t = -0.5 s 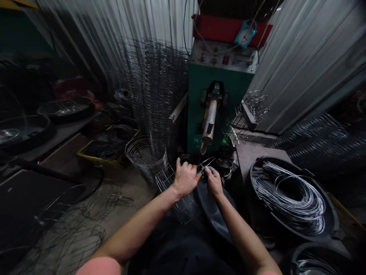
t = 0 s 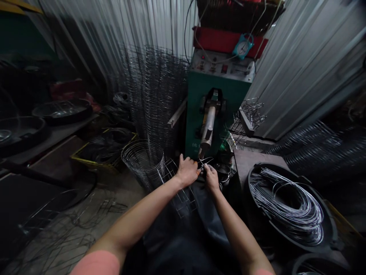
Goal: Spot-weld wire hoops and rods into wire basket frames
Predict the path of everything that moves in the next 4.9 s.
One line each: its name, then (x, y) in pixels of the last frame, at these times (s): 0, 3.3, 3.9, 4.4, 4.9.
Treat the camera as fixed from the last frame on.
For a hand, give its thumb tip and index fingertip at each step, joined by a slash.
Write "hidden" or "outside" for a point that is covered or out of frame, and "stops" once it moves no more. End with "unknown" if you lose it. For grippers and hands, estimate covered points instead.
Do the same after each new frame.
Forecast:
left hand: (201, 169)/(196, 167) (187, 223)/(215, 261) outside outside outside/(300, 272)
right hand: (205, 164)/(204, 168) (187, 249)/(179, 228) outside/(268, 269) outside outside

